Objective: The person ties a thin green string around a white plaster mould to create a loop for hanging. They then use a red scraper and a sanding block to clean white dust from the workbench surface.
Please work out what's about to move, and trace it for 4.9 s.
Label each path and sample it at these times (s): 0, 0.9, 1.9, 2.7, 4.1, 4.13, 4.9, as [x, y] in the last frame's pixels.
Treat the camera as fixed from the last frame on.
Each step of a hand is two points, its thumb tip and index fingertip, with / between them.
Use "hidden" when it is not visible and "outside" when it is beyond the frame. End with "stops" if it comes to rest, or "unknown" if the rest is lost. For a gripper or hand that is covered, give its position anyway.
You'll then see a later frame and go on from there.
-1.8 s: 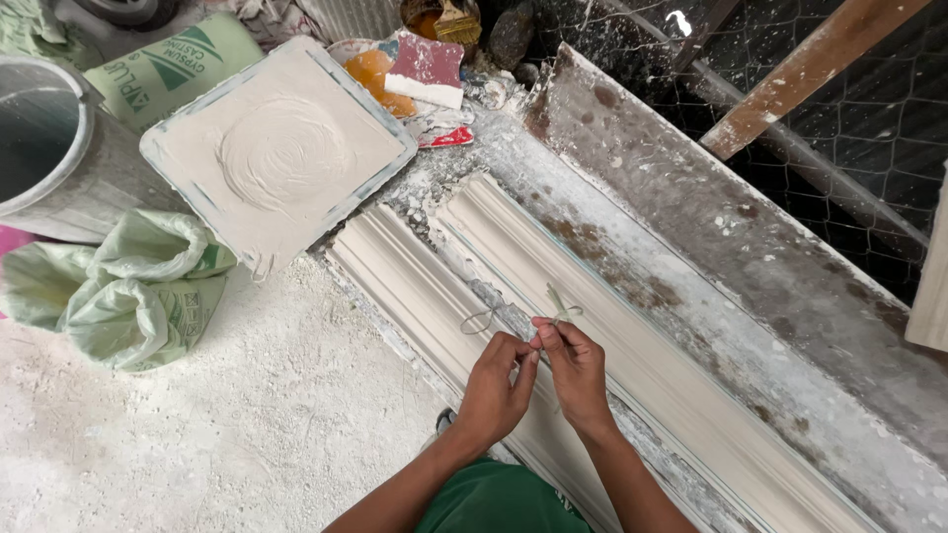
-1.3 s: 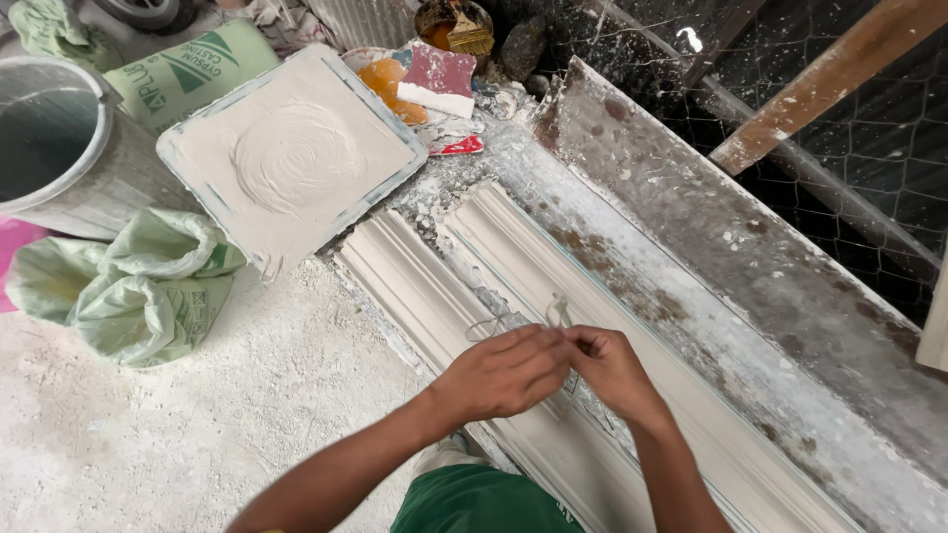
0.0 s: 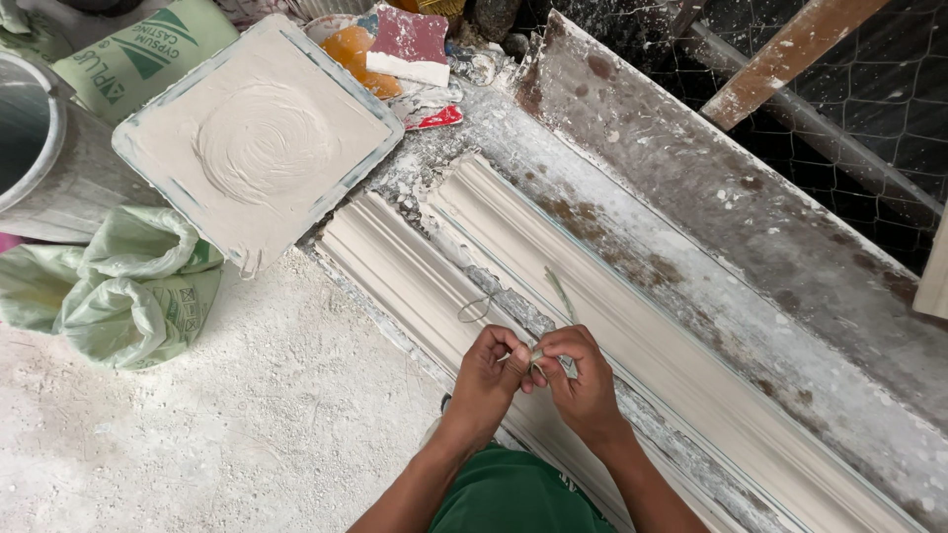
thin green string: [536, 357] [534, 342] [551, 339] [572, 346] stops
left hand: [527, 349]/[525, 349] [525, 344]/[534, 339] [543, 344]/[549, 338] [572, 349]/[565, 336] [557, 382]/[572, 384] [556, 376]/[571, 377] [547, 336]/[561, 333]
right hand: [538, 355]/[546, 344] [542, 344]/[540, 335] [552, 347]/[555, 337] [583, 345]/[580, 336] [593, 354]/[585, 363] [589, 352]/[579, 359] [595, 360]/[595, 366]

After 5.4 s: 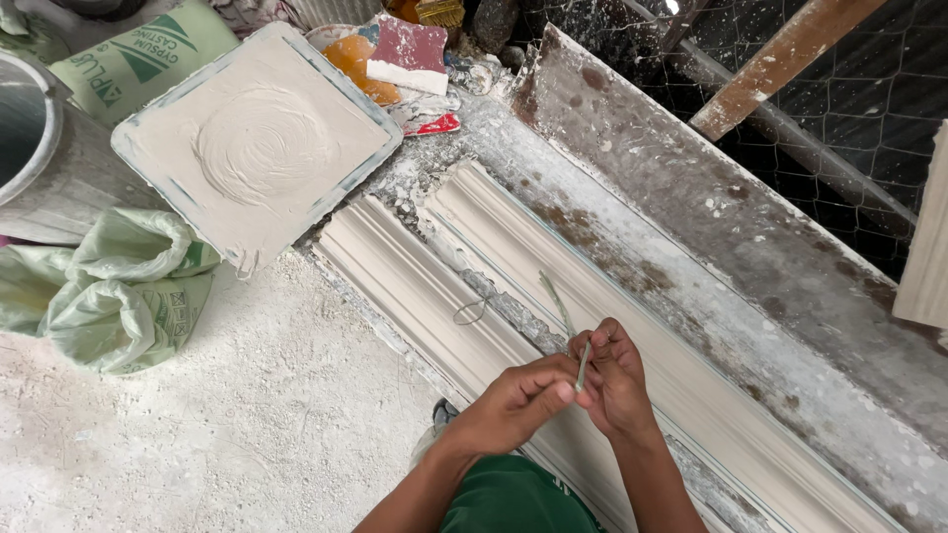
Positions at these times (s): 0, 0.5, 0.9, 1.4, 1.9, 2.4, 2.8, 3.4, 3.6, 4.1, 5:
thin green string: [584, 364] [539, 350] [567, 347] [533, 346] [539, 388] [471, 303] [457, 295] stops
thin green string: [557, 301] [557, 301] [557, 301] [557, 301] [557, 301] [567, 328] [561, 342] [576, 328] [568, 327] [575, 324] [557, 340]
left hand: [569, 389]/[585, 406] [526, 318]/[513, 324] [537, 351]/[555, 375] [521, 330]/[510, 333] [522, 404]/[523, 405] [461, 311]/[461, 314] [484, 327]/[485, 329] [497, 315]/[529, 338] [524, 327]/[543, 350] [548, 350]/[559, 370] [523, 370]/[551, 347]
right hand: [599, 336]/[596, 342] [557, 365]/[564, 369] [590, 335]/[591, 338] [551, 360]/[556, 363] [571, 381]/[572, 389] [556, 372]/[555, 364] [568, 374]/[555, 363] [579, 352]/[569, 356] [580, 343]/[567, 351] [578, 339]/[555, 344] [551, 363]/[540, 369]

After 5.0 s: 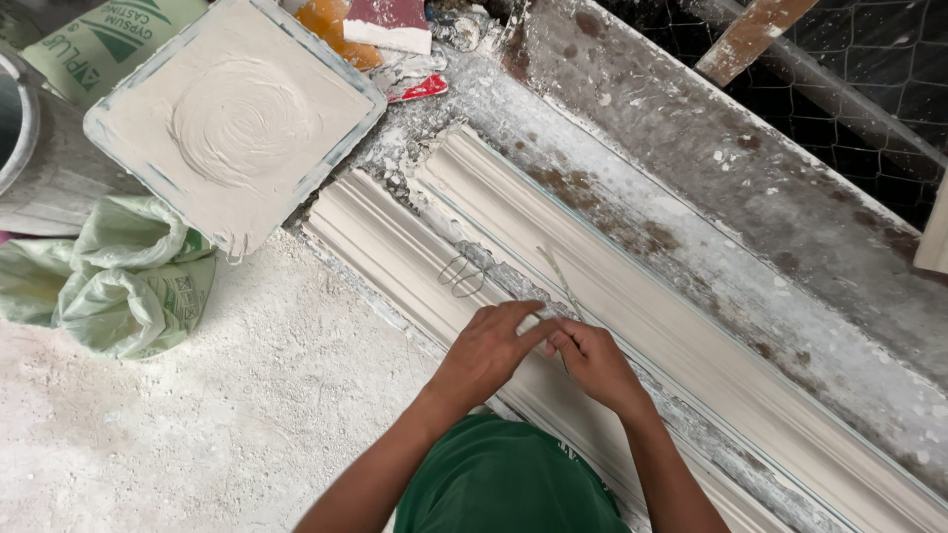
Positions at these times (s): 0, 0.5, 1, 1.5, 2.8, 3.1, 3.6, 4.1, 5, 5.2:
thin green string: [545, 323] [563, 331] [589, 316] [566, 299] [537, 338] [530, 351] [546, 394] [538, 333] [556, 331] [556, 326]
left hand: [524, 341]/[552, 317] [513, 324]/[518, 318] [543, 336]/[540, 335] [553, 345]/[551, 332] [551, 391]/[559, 390] [562, 402]/[564, 399] [556, 401]/[565, 401] [539, 334]/[544, 338] [547, 332]/[552, 327] [555, 339]/[552, 323]
right hand: [554, 332]/[543, 337] [621, 303]/[606, 286] [556, 328]/[539, 320] [562, 319]/[551, 316] [556, 370]/[546, 375] [557, 385]/[555, 394] [560, 384]/[557, 392] [545, 335]/[554, 338] [559, 334]/[571, 331] [562, 330]/[569, 327]

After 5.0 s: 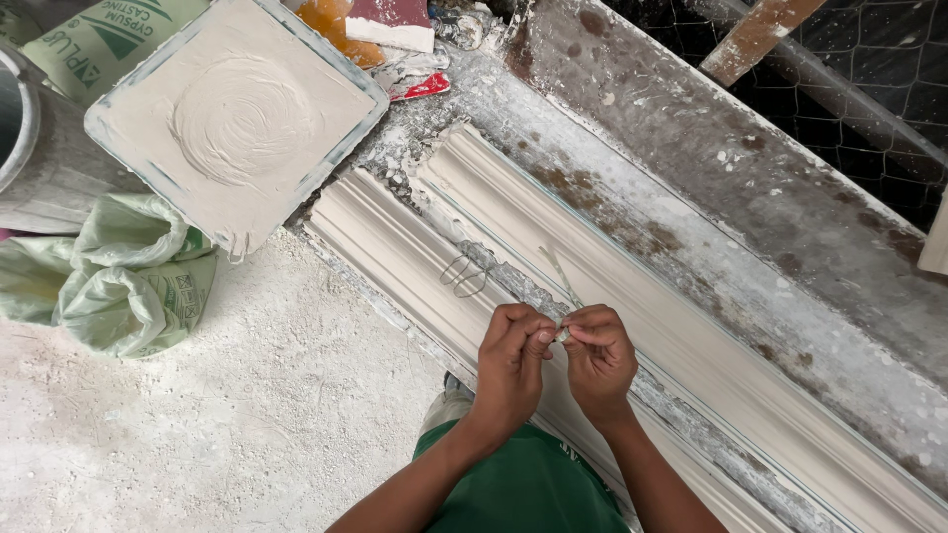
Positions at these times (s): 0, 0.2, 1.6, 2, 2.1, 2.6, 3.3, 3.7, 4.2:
left hand: [550, 333]/[555, 328] [558, 340]/[555, 324] [557, 330]/[556, 329] [564, 342]/[563, 333] [562, 343]/[559, 335] [558, 338]/[555, 326] [546, 340]/[551, 339] [535, 332]/[539, 345] [539, 355]/[541, 372]
right hand: [562, 335]/[574, 332] [565, 331]/[572, 328] [564, 336]/[564, 327] [573, 333]/[571, 326] [574, 334]/[572, 326] [585, 319]/[578, 310] [557, 330]/[551, 331] [560, 346]/[554, 353] [569, 340]/[566, 347]

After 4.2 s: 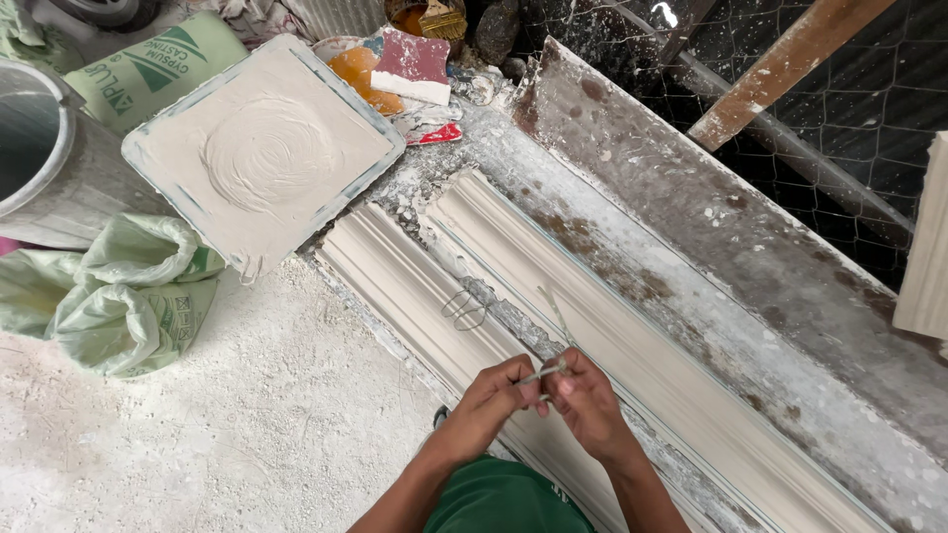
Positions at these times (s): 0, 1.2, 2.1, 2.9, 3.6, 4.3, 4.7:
thin green string: [541, 373] [552, 367] [504, 360] [482, 374] [470, 321] stops
thin green string: [558, 315] [558, 315] [558, 315] [558, 315] [561, 322] [578, 358] [603, 387]
left hand: [533, 391]/[534, 408] [516, 374]/[544, 390] [505, 352]/[504, 342] [472, 348]/[464, 339] [467, 332]/[466, 336] [526, 370]/[542, 343] [580, 433]/[591, 420]
right hand: [563, 377]/[559, 384] [576, 355]/[580, 360] [537, 369]/[544, 373] [499, 391]/[502, 392] [557, 334]/[569, 324] [589, 335]/[585, 336] [596, 359]/[581, 350]

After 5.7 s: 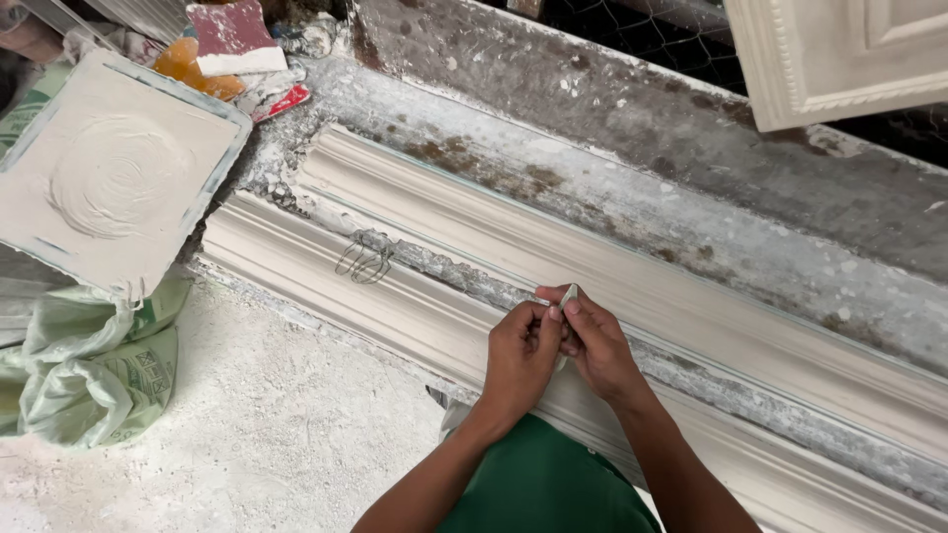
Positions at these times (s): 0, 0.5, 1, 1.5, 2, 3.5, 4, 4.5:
thin green string: [567, 298] [555, 324] [562, 329] [546, 300] [508, 344] [428, 354] [379, 340] [341, 325]
left hand: [560, 312]/[564, 324] [528, 336]/[556, 306] [519, 330]/[524, 320] [513, 339]/[511, 336] [513, 363]/[512, 347] [440, 337]/[446, 334] [408, 340]/[405, 330] [367, 323]/[373, 317]
right hand: [574, 300]/[540, 297] [557, 324]/[548, 341] [600, 304]/[578, 292] [523, 327]/[507, 319] [523, 330]/[513, 327] [447, 342]/[449, 325] [415, 325]/[414, 315] [381, 306]/[376, 299]

